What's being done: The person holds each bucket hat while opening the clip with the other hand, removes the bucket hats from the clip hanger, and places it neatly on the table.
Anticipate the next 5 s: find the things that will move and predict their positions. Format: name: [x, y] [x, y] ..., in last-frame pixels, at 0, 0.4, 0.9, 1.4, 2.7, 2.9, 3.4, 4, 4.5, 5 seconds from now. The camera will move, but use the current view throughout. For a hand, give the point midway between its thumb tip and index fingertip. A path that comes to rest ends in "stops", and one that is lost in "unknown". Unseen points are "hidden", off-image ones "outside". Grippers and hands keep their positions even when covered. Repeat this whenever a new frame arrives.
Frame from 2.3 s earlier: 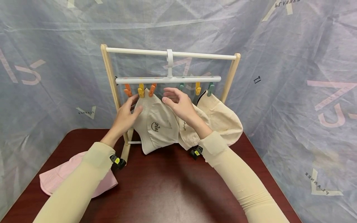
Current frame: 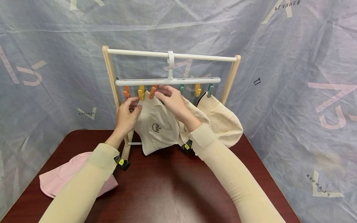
grey-beige bucket hat with Smile logo: [156, 125] [156, 125] [156, 124] [157, 125] [156, 126] [156, 126] [156, 127] [155, 129] [153, 133] [152, 133]
left hand: [140, 102] [140, 102] [140, 102] [141, 102] [141, 104] [141, 104] [141, 105] [142, 108] [143, 111] [142, 112]

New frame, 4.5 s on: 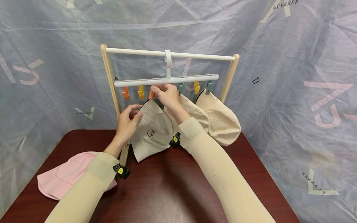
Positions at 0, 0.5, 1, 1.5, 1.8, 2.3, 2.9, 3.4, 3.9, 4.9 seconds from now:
left hand: [142, 109] [142, 111] [141, 111] [140, 112] [140, 112] [139, 111] [136, 111] stops
right hand: [152, 86] [152, 86] [152, 86] [152, 86] [152, 86] [152, 87] [153, 90] [168, 101] [180, 115] [180, 137]

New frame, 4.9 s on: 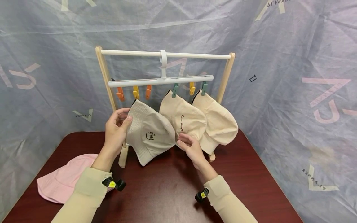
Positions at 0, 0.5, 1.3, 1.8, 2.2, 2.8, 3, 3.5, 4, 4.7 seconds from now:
grey-beige bucket hat with Smile logo: [149, 133] [149, 133] [150, 132] [150, 132] [149, 133] [147, 135] [145, 137] [141, 140] [137, 145] [133, 151]
left hand: [131, 113] [131, 114] [130, 113] [130, 113] [127, 114] [120, 119] [116, 121] [109, 129] [102, 139] [98, 152]
right hand: [179, 138] [172, 147] [166, 150] [164, 151] [166, 150] [169, 149] [169, 148] [168, 146] [166, 146] [162, 145]

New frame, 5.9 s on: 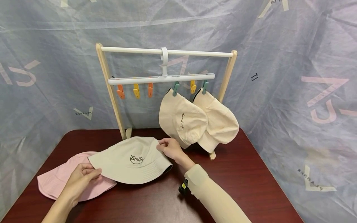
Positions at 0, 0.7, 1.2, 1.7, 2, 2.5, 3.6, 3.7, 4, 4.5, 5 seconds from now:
grey-beige bucket hat with Smile logo: [132, 161] [133, 164] [134, 164] [135, 163] [135, 163] [136, 163] [140, 166] stops
left hand: [98, 170] [99, 176] [100, 178] [100, 179] [100, 177] [97, 173] [103, 155] [105, 153] [112, 147] [119, 138] [127, 131]
right hand: [157, 146] [156, 148] [157, 150] [157, 151] [158, 151] [159, 149] [169, 137] [170, 136] [174, 130] [179, 124] [184, 119]

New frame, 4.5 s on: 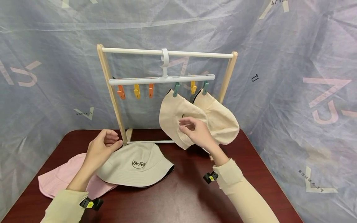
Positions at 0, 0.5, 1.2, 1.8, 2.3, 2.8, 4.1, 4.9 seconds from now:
left hand: [119, 139] [127, 131] [142, 119] [151, 111] [156, 106] [159, 104] [165, 100] [164, 102]
right hand: [180, 125] [184, 120] [190, 111] [194, 106] [197, 104] [197, 103] [198, 104] [189, 98]

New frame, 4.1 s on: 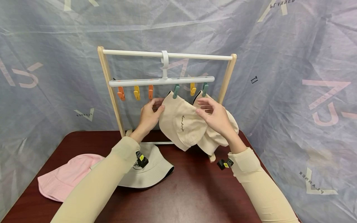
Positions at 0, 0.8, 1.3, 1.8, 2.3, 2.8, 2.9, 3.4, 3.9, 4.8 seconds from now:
right hand: [197, 105] [188, 99] [180, 91] [176, 90] [176, 86] [175, 86] stops

